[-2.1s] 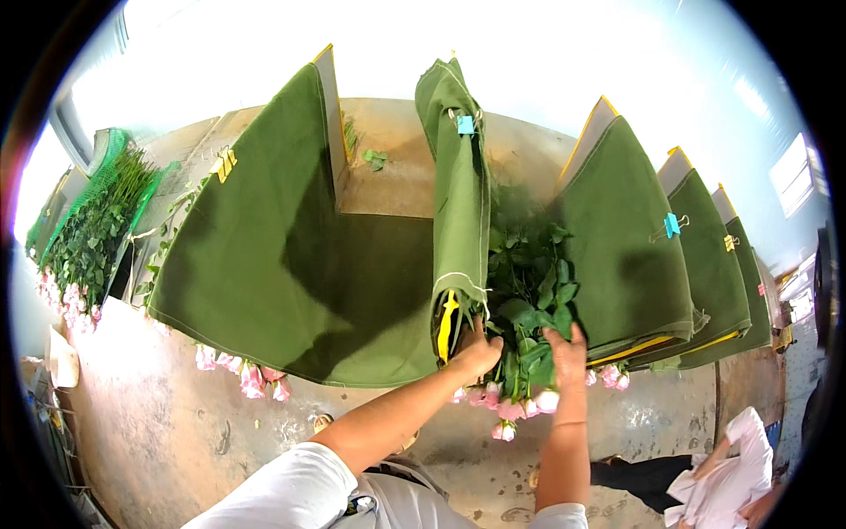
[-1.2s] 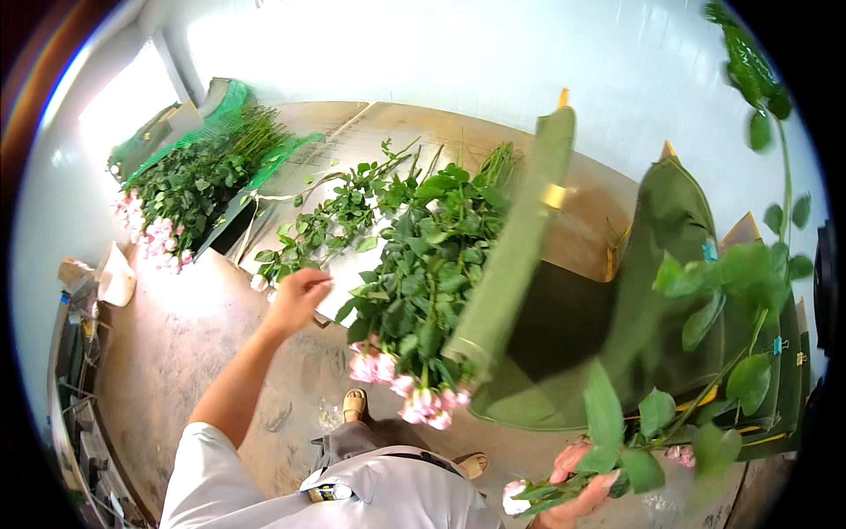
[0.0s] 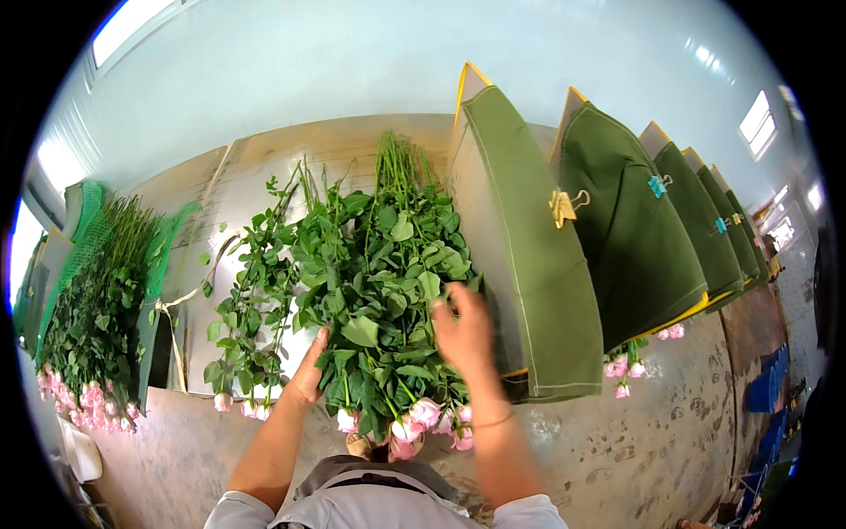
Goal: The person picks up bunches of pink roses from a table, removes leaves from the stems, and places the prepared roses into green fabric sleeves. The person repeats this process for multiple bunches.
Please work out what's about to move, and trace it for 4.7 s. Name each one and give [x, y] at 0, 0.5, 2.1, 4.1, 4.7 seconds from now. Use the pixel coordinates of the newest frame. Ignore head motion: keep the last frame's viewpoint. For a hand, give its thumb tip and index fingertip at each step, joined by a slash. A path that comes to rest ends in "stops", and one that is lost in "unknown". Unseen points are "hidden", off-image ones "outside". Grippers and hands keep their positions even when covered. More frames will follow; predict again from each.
large bunch of pink roses: [390, 294] [382, 292] [316, 277] [662, 469] [662, 469]
single pink rose stem: [275, 298] [275, 298] [275, 298] [299, 334] [233, 310]
left hand: [320, 329]/[342, 328] [329, 336]/[344, 339] [315, 338]/[340, 342] [298, 372]/[300, 355] [226, 354]/[237, 343]
right hand: [434, 302]/[451, 284] [345, 334]/[346, 311] [356, 344]/[320, 337] [307, 398]/[320, 384] [258, 340]/[263, 339]

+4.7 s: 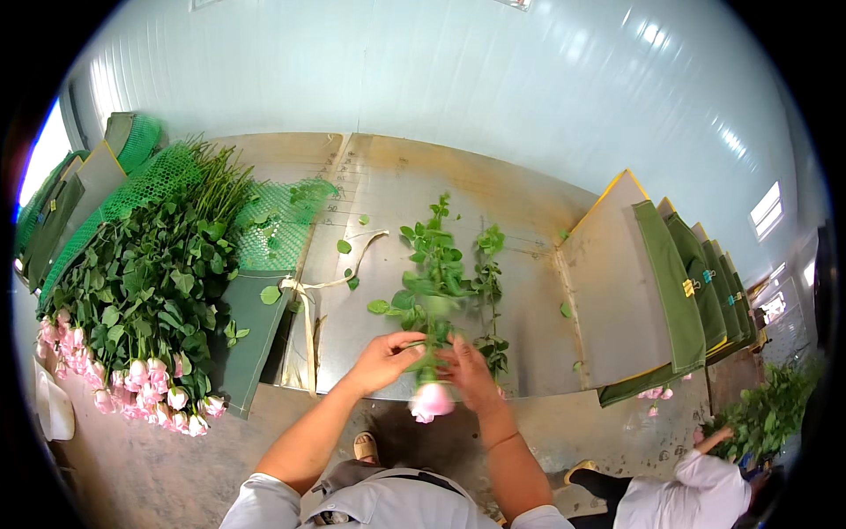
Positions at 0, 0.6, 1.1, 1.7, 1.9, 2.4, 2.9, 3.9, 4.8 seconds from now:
single pink rose stem: [434, 311] [463, 298] [469, 296] [554, 304] [570, 320] [566, 307] stops
pair of pink rose stems: [436, 258] [412, 288] [450, 305] [484, 295] [480, 291] [499, 305] [730, 358] [669, 332] hidden
left hand: [419, 353]/[422, 344] [397, 355]/[384, 333] [445, 362]/[444, 350] [473, 345]/[459, 329] [484, 355]/[468, 335] [496, 357]/[489, 359] [509, 398]/[510, 389] [530, 446]/[519, 445] [529, 461]/[520, 461]
right hand: [460, 343]/[446, 343] [460, 347]/[466, 342] [460, 335]/[458, 336] [559, 344]/[552, 340] [569, 355]/[575, 345] [493, 372]/[488, 359] [696, 422]/[700, 414] [677, 350]/[675, 346] [705, 346]/[706, 342]

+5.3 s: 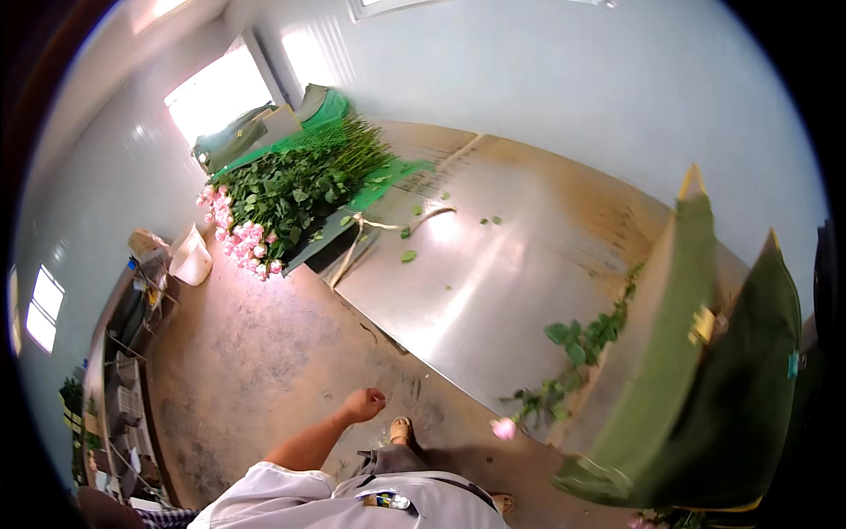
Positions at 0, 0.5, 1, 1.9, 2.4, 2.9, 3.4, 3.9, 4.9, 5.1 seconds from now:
leafy bunch of pink roses: hidden hidden hidden [292, 208] [295, 202] [291, 214] [293, 192] [316, 196] [480, 266] [468, 274]
left hand: [384, 405]/[383, 401] [315, 269]/[315, 262] [276, 214]/[263, 199] [284, 224]/[272, 211] [294, 196]/[298, 195] [278, 200]/[287, 198] [280, 177]/[285, 180] [319, 230]/[336, 228] [432, 293]/[444, 295] [425, 297]/[440, 294]
right hand: outside [423, 370]/[426, 367] [306, 229]/[310, 233] [298, 226]/[299, 225] [317, 222]/[320, 213] [340, 208]/[355, 204] [303, 228]/[303, 222] [345, 226]/[351, 226] [450, 312]/[472, 320] [433, 318]/[457, 315]

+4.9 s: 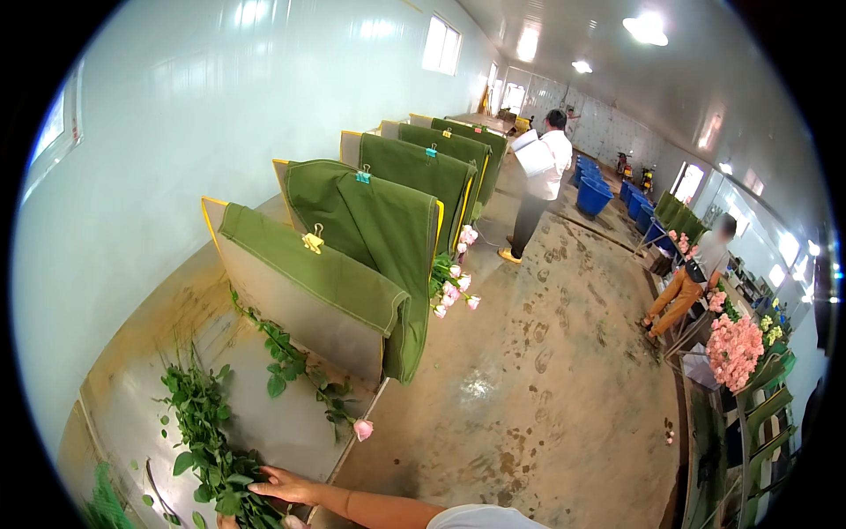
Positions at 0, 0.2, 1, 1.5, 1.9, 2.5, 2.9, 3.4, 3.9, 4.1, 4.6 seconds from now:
leafy bunch of pink roses: [211, 443] [218, 458] [211, 483] [201, 487] [206, 499] [202, 485] [181, 489] stops
left hand: [237, 502]/[237, 491] [241, 510]/[236, 495] [216, 514]/[221, 507] outside/[203, 522] outside/[208, 528] outside/[180, 521] [236, 496]/[253, 485] [252, 489]/[268, 480] [243, 512]/[256, 507] [199, 509]/[204, 488] [265, 489]/[229, 465]
right hand: [255, 485]/[261, 469] [263, 505]/[257, 484] [252, 486]/[248, 481] [252, 492]/[248, 486] [279, 472]/[270, 463] [311, 466]/[304, 462] [286, 483]/[276, 470] [287, 481]/[283, 474] [274, 471]/[273, 466] [278, 479]/[281, 469] [296, 441]/[280, 459]

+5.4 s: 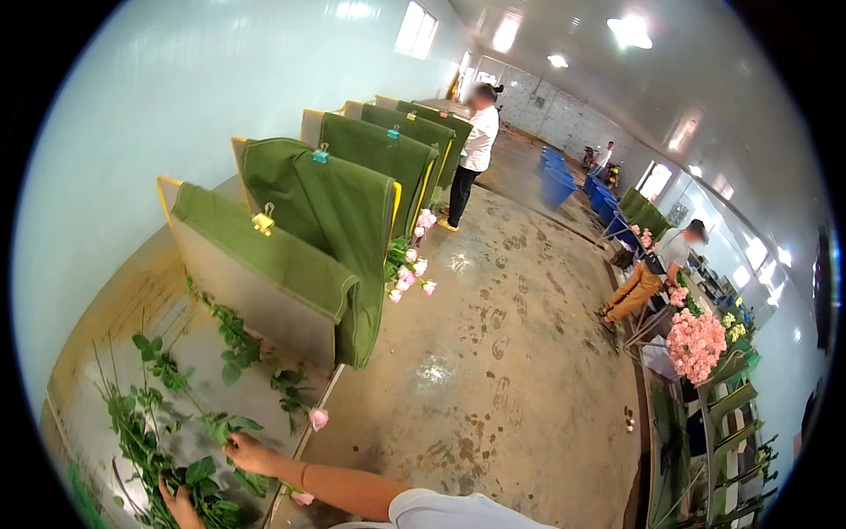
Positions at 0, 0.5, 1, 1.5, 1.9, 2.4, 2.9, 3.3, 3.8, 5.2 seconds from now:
single pink rose stem: [247, 350] [247, 350] [246, 344] [204, 382] [248, 407] stops
leafy bunch of pink roses: [156, 456] [162, 425] [157, 451] [161, 454] [156, 455] [154, 481] [147, 500] [156, 502] stops
small bunch of open pink roses: hidden hidden hidden hidden [196, 445] [182, 414] [180, 429] [190, 406] [204, 402] [160, 401]
left hand: [183, 491]/[163, 478] [172, 449]/[176, 438] [181, 470]/[169, 465] [190, 473]/[186, 474] [189, 454]/[189, 454] [172, 491]/[179, 485] outside/[172, 523] [198, 485]/[186, 469] [227, 449]/[221, 446] [145, 400]/[162, 400]
right hand: [223, 447]/[233, 452] [209, 467]/[208, 467] [277, 385]/[277, 366] [241, 410]/[239, 410] [240, 422]/[241, 418] [227, 448]/[225, 442] [210, 458]/[210, 450] [228, 437]/[225, 427] [241, 429]/[236, 425] [158, 400]/[154, 398]

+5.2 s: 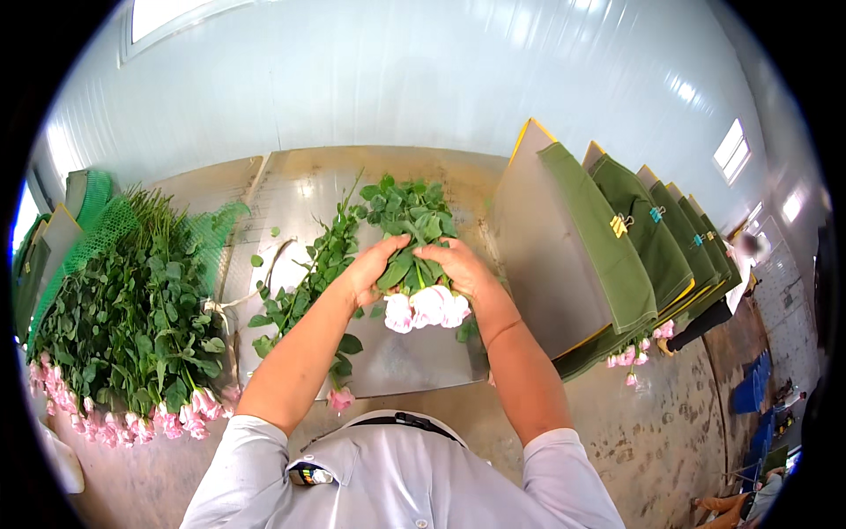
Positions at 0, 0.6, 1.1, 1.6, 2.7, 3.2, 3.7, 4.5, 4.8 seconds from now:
small bunch of open pink roses: [416, 251] [420, 219] [422, 220] [425, 229] [412, 210] [386, 219] [375, 226] stops
left hand: [404, 238]/[415, 252] [413, 196]/[424, 209] [418, 193]/[429, 207] [424, 203]/[431, 216] [356, 332]/[343, 323] [369, 290]/[362, 278] [353, 282]/[342, 274] [343, 280]/[337, 278] [353, 286]/[345, 282]
right hand: [419, 249]/[413, 245] [425, 204]/[419, 215] [430, 204]/[422, 213] [439, 214]/[429, 219] [413, 187]/[406, 198] [384, 199]/[369, 211] [376, 202]/[352, 219] [371, 208]/[355, 217] [379, 204]/[367, 217]

